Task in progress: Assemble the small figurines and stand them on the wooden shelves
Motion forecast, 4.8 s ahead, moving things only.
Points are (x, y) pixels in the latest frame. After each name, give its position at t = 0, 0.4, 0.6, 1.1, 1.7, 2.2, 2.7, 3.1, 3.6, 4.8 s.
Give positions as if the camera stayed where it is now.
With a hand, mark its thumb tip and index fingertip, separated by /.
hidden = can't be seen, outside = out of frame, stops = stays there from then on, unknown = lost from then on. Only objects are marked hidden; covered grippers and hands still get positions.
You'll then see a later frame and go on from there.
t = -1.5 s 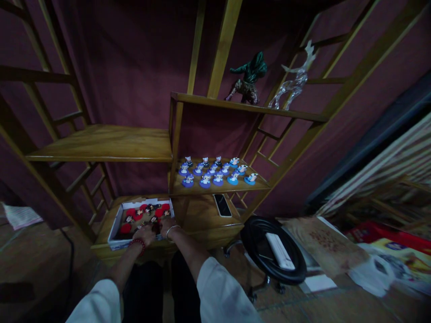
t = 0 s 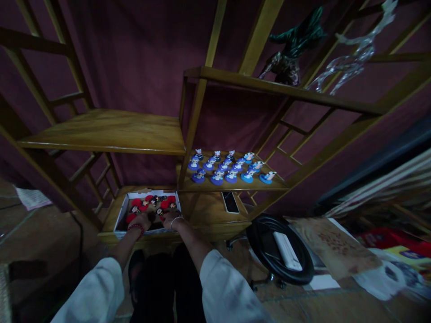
right hand: (164, 224)/(162, 222) (163, 224)/(162, 223) (164, 222)/(161, 222) (162, 221)/(158, 218) (161, 221)/(158, 219) (161, 220)/(158, 219) (161, 220)/(157, 220) (162, 220)/(158, 219) (162, 218)/(158, 217) (225, 217)/(217, 214)

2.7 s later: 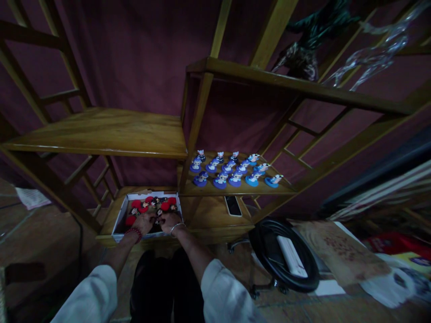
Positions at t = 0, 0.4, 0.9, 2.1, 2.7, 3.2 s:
right hand: (162, 223)/(158, 222) (162, 223)/(158, 221) (162, 221)/(158, 220) (229, 223)/(221, 219) (243, 224)/(235, 221) (219, 228)/(213, 225)

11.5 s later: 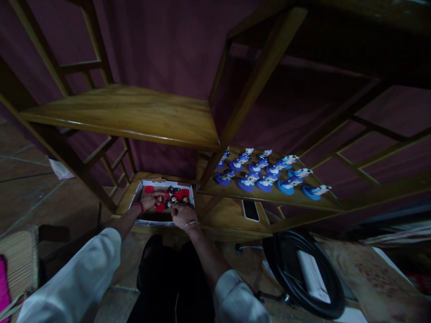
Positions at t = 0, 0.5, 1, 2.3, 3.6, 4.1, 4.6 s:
round red figurine base: (174, 211) (176, 210) (173, 216) (186, 224) hidden hidden hidden
right hand: (175, 211)/(174, 212) (175, 209)/(175, 208) (171, 214)/(174, 219) (186, 229)/(185, 231) (176, 207)/(170, 204) stops

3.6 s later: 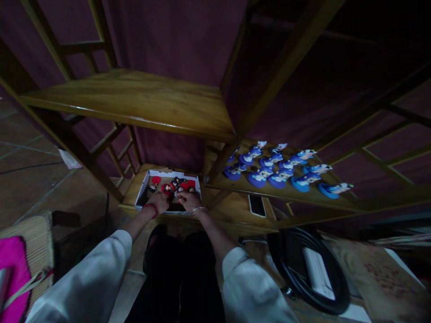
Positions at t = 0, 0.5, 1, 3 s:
small dark-haired figurine: hidden hidden (175, 195) (189, 204)
right hand: (181, 200)/(175, 196) (179, 197)/(172, 192) (179, 198)/(173, 194) (189, 203)/(188, 195)

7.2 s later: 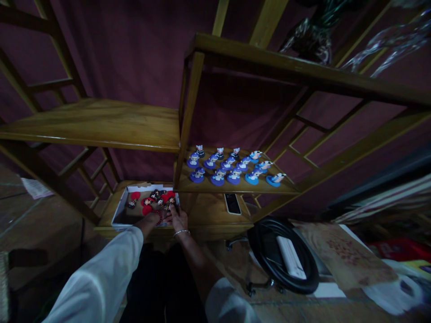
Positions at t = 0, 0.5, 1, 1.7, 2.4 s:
small dark-haired figurine: (170, 213) (168, 211) (170, 210) (169, 210) (169, 223)
right hand: (171, 205)/(170, 208) (172, 205)/(168, 207) (171, 206)/(169, 207) (169, 210)/(169, 207) (170, 220)/(168, 219)

